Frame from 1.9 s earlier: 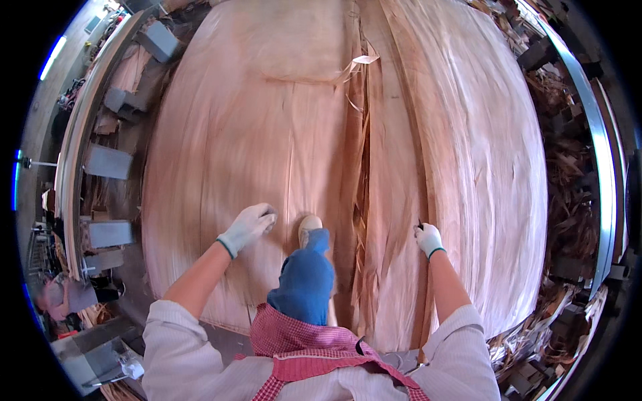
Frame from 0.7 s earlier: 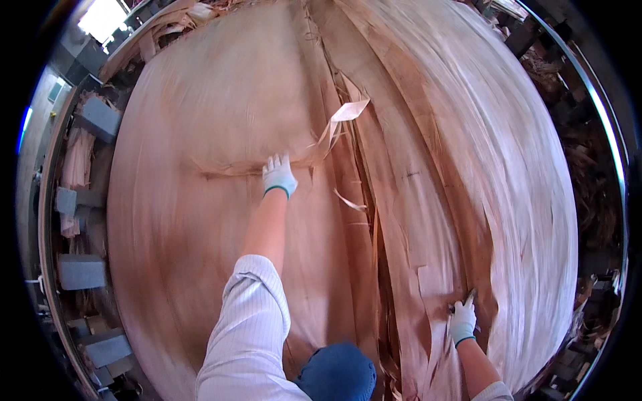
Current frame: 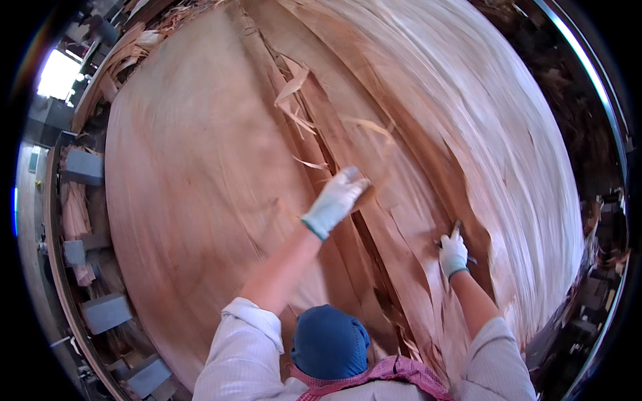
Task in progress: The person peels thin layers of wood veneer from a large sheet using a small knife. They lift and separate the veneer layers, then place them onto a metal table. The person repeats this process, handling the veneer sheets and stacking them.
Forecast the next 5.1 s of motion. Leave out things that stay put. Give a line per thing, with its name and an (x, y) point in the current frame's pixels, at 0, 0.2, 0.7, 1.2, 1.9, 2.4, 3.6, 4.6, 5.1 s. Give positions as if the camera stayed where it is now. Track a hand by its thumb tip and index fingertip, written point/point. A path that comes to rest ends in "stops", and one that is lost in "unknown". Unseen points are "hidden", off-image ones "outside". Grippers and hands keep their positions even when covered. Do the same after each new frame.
small dark knife: (456, 230) (452, 227) (450, 312) (491, 349) hidden hidden (559, 336) (525, 366) (484, 398)
thin veneer scrap strip: (375, 165) (446, 228) (466, 322) outside hidden hidden hidden hidden hidden
large veneer sheet: (497, 160) (497, 160) (497, 160) (497, 160) (497, 160) (497, 160) (497, 160) (558, 304) (542, 284)
left hand: (364, 182)/(359, 170) (407, 225)/(408, 224) (415, 258)/(411, 263) (465, 342)/(463, 334) outside outside outside (509, 378)/(498, 380) (482, 383)/(476, 380)
right hand: (442, 244)/(444, 243) (438, 240)/(440, 239) (454, 289)/(450, 283) (481, 352)/(483, 343) outside/(463, 399) outside (558, 340)/(556, 337) (523, 373)/(522, 367) outside/(480, 397)

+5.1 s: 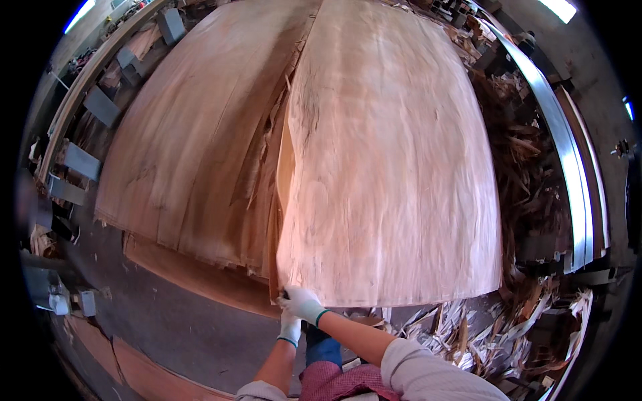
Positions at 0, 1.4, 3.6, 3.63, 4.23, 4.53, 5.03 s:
small dark knife: (284, 294) hidden (598, 279) (598, 278) (590, 272) stops
large veneer sheet: (386, 155) (416, 145) stops
left hand: (300, 306)/(296, 298) (464, 303)/(461, 303) (577, 270)/(576, 267) (577, 272)/(575, 271) (578, 270)/(577, 272) (590, 278)/(589, 277) (594, 276)/(593, 275)
right hand: (276, 302)/(282, 294) (458, 376)/(452, 380) (599, 277)/(597, 277) (599, 276)/(597, 277) (591, 273)/(588, 274) (587, 279)/(585, 279) (588, 282)/(587, 281)

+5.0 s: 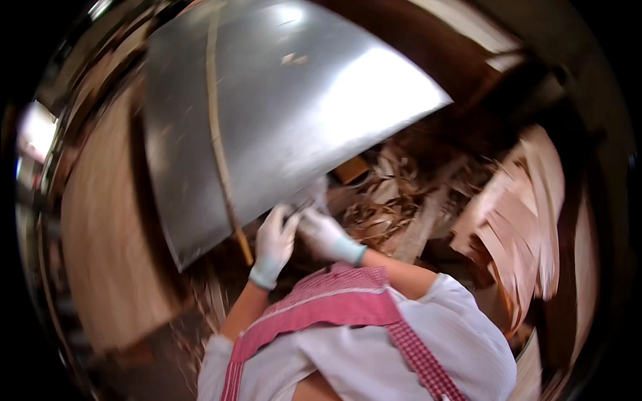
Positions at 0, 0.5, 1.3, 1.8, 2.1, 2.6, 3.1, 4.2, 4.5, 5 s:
small dark knife: (299, 209) (324, 202) (276, 226) (183, 294) (171, 301) (128, 321) hidden (188, 305) (183, 304) (150, 316)
large veneer sheet: (108, 226) (108, 226) (108, 226) (108, 226) (108, 226) (108, 226) (108, 226) (139, 296) (137, 298) (117, 299)
long wooden stick: (216, 135) (203, 121) (183, 179) (121, 293) (103, 291) (87, 311) (93, 308) (128, 300) (128, 301) (115, 300)
left hand: (286, 219)/(283, 217) (250, 230)/(233, 231) (263, 280)/(264, 285) (233, 375)/(233, 375) (221, 375)/(220, 373) (164, 373)/(162, 371) (131, 345)/(135, 346) (166, 346)/(168, 348) (166, 346)/(167, 347) (154, 347)/(157, 350)
right hand: (293, 237)/(295, 233) (316, 216)/(312, 214) (258, 222)/(263, 235) (180, 296)/(177, 291) (167, 305)/(165, 301) (117, 316)/(122, 320) (147, 322)/(151, 321) (185, 307)/(190, 304) (183, 307)/(185, 304) (149, 316)/(149, 313)

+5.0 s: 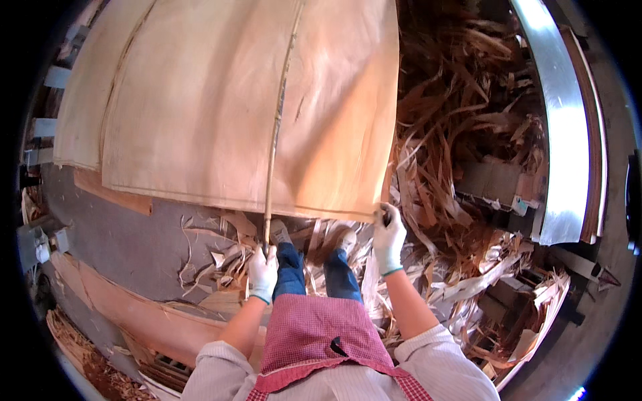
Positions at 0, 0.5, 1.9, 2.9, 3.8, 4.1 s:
small dark knife: (385, 217) (207, 187) (425, 219) (579, 294) (602, 249) (599, 234)
large veneer sheet: (261, 105) (228, 52) (157, 62) (597, 230) (580, 169) (584, 168)
long wooden stick: (280, 110) hidden (398, 338) (546, 339) hidden hidden
left hand: (273, 247)/(271, 253) (272, 227)/(271, 222) (174, 234)/(186, 226) (351, 253)/(344, 252) (569, 234)/(568, 233) (552, 228)/(551, 225)
right hand: (376, 212)/(380, 208) (213, 190)/(217, 186) (402, 213)/(399, 217) (575, 290)/(574, 290) (601, 248)/(601, 251) (598, 234)/(598, 235)

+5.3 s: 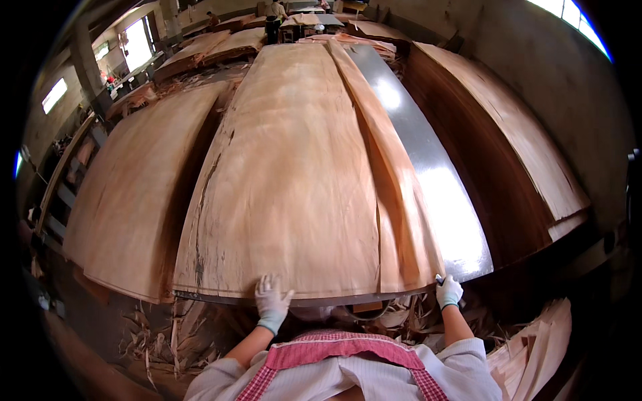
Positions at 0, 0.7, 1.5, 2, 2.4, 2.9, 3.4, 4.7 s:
small dark knife: (439, 280) (456, 284) (491, 277) (383, 280) (372, 301) outside outside (527, 332)
large veneer sheet: (301, 170) (319, 189) (340, 188) (354, 188) (466, 136) stops
long wooden stick: hidden hidden (453, 177) (369, 185) (300, 158) hidden hidden hidden
narrow orange veneer piece: hidden hidden hidden hidden outside outside outside (504, 146)
left hand: (289, 293)/(275, 279) (302, 293)/(285, 273) (301, 294)/(285, 274) (308, 280)/(295, 263) (305, 217)/(310, 224) (378, 241)/(375, 233) outside (507, 119)/(497, 108)
right hand: (438, 287)/(446, 284) (455, 288)/(461, 289) (488, 280)/(493, 283) (379, 281)/(377, 276) (366, 305)/(366, 298) outside outside (526, 328)/(524, 329)

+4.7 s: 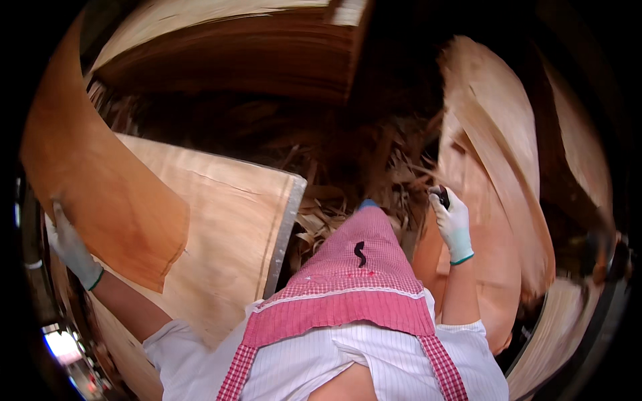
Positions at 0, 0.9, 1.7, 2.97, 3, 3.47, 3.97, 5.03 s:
small dark knife: (440, 195) (319, 49) (273, 44) (399, 61) (400, 61) (428, 58) hidden hidden
narrow orange veneer piece: (95, 175) (111, 165) (180, 297) (182, 201) (183, 198) (197, 133) (207, 127) (185, 213)
left hand: (55, 201)/(54, 191) (63, 188)/(59, 198) (137, 350)/(132, 368) (209, 234)/(192, 241) (212, 223)/(195, 229) (227, 129)/(208, 130) (236, 112)/(220, 113) (254, 239)/(239, 251)
right hand: (434, 195)/(434, 193) (318, 51)/(317, 52) (273, 46)/(271, 51) (402, 61)/(400, 64) (404, 60)/(403, 63) (427, 59)/(429, 61) (444, 88)/(442, 90) (403, 85)/(402, 87)

